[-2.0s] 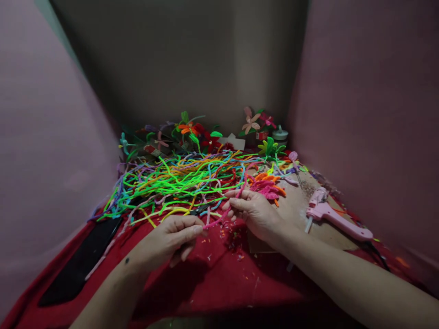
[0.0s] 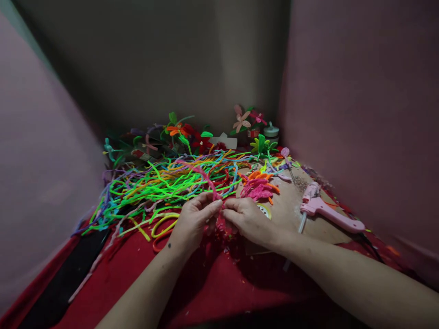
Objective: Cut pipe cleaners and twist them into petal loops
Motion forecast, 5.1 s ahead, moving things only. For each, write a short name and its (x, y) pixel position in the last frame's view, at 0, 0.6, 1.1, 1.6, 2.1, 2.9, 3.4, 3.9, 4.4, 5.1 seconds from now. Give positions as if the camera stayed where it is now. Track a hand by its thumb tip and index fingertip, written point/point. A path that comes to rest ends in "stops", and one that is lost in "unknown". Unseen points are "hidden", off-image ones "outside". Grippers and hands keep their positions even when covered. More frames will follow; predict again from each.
hot pink pipe cleaner: (216, 196) (208, 196) (206, 196) (208, 196) (213, 202) (216, 200) stops
left hand: (222, 202)/(221, 202) (219, 201)/(218, 204) (215, 201)/(216, 199) (217, 203)/(211, 201) (215, 199)/(209, 197) (220, 205)/(213, 204) (220, 204)/(213, 201) (220, 203)/(216, 205) (221, 204)/(215, 203) (219, 204)/(215, 201)
right hand: (222, 211)/(223, 223) (218, 209)/(221, 210) (218, 209)/(220, 210) (215, 212)/(215, 213) (217, 213)/(221, 219) (219, 212)/(217, 215) stops

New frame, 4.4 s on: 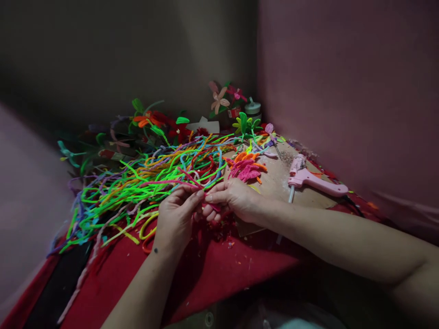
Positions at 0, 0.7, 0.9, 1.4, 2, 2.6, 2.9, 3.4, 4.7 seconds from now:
hot pink pipe cleaner: (202, 190) (202, 190) (202, 191) (202, 193) (203, 207) (197, 211) (196, 205) (203, 195) (200, 208)
left hand: (207, 193)/(201, 192) (205, 193)/(200, 191) (205, 193)/(200, 192) (201, 199)/(206, 198) (201, 208)/(201, 210) (200, 208)/(192, 218) (195, 208)/(199, 203) (205, 198)/(199, 210) (201, 208)/(196, 221)
right hand: (205, 200)/(204, 204) (205, 198)/(206, 202) (205, 197)/(205, 202) (207, 201)/(208, 205) (206, 208)/(210, 212) (206, 209)/(204, 215) (196, 208)/(203, 215) (207, 203)/(206, 209) (202, 206)/(202, 213)

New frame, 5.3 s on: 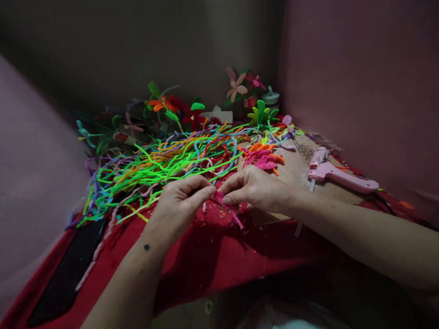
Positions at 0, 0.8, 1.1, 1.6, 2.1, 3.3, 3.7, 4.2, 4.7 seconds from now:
hot pink pipe cleaner: (219, 196) (220, 200) (221, 196) (221, 199) (221, 202) (231, 180) (229, 181) (223, 185) (226, 188)
left hand: (215, 189)/(213, 199) (215, 184)/(215, 189) (215, 181)/(214, 187) (221, 183)/(218, 191) (220, 184)/(219, 188) (233, 205)/(228, 202) (233, 197)/(230, 201) (228, 188)/(223, 191) (228, 194)/(223, 193)
right hand: (223, 205)/(216, 204) (218, 201)/(225, 205) (214, 202)/(229, 205) (215, 205)/(225, 210) (215, 198)/(217, 210) (225, 172)/(234, 176) (224, 176)/(233, 173) (223, 189)/(224, 185) (226, 192)/(228, 193)

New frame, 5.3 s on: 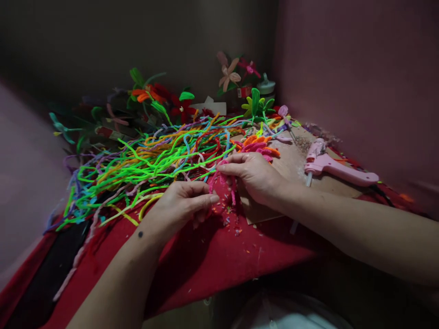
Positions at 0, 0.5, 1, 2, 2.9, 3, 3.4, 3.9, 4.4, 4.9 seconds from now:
hot pink pipe cleaner: (222, 180) (214, 180) (218, 180) (219, 180) (219, 181) (219, 181) (221, 177) (214, 175) (209, 167) (208, 174)
left hand: (221, 197)/(211, 208) (211, 184)/(212, 181) (221, 189)/(221, 190) (225, 188)/(212, 177) (227, 194)/(221, 195) (227, 195)/(220, 196) (219, 185)/(218, 184) (210, 179)/(209, 181) (215, 182)/(211, 183) (211, 183)/(208, 191)
right hand: (217, 170)/(222, 171) (214, 175)/(218, 177) (216, 175)/(221, 177) (216, 173)/(220, 174) (218, 176)/(222, 177) (218, 177)/(223, 179) (219, 175)/(221, 175) (212, 192)/(216, 192) (217, 166)/(221, 171) (215, 181)/(214, 189)

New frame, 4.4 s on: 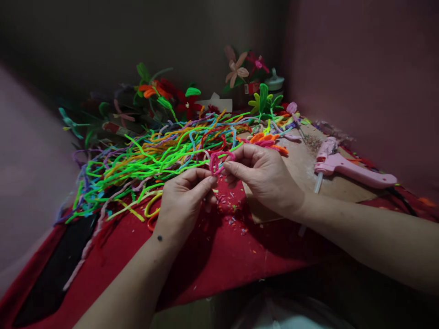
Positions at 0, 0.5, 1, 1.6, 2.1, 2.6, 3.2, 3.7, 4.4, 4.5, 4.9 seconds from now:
hot pink pipe cleaner: (217, 164) (215, 172) (220, 170) (220, 169) (225, 178) (227, 180) (219, 173) (216, 177) (215, 182) (215, 181) (217, 184)
left hand: (222, 179)/(218, 181) (218, 180)/(214, 189) (226, 180)/(220, 178) (222, 180)/(219, 177) (228, 187)/(223, 188) (224, 186)/(220, 191) (223, 183)/(217, 189) (219, 182)/(214, 184) (221, 184)/(213, 185) (221, 183)/(216, 177) (215, 176)/(213, 181)
right hand: (224, 163)/(228, 168) (222, 179)/(221, 186) (220, 173)/(223, 186) (219, 175)/(227, 176) (220, 167)/(231, 175) (221, 164)/(232, 171) (217, 182)/(225, 183) (218, 188)/(224, 192) (221, 197)/(226, 199) (220, 197)/(225, 200) (219, 188)/(227, 199)

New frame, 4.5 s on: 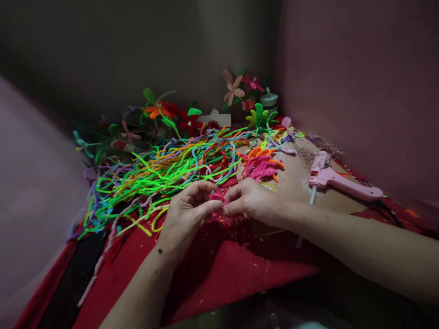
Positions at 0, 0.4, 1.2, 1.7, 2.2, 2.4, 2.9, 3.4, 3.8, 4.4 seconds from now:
hot pink pipe cleaner: (218, 198) (220, 202) (220, 210) (219, 202) (220, 206) (214, 203) (217, 211) stops
left hand: (224, 201)/(219, 195) (218, 194)/(216, 199) (220, 194)/(214, 200) (221, 194)/(217, 202) (221, 198)/(217, 206) (220, 198)/(216, 205) (223, 208)/(220, 214) (218, 195)/(215, 199) (220, 195)/(215, 200) (219, 196)/(217, 204)
right hand: (223, 213)/(228, 216) (222, 205)/(229, 216) (220, 207)/(228, 207) (222, 203)/(225, 205) (227, 210)/(229, 205) (220, 211)/(223, 213) (217, 221)/(226, 219) (216, 214)/(225, 214) (220, 213)/(228, 215) (217, 214)/(229, 215)

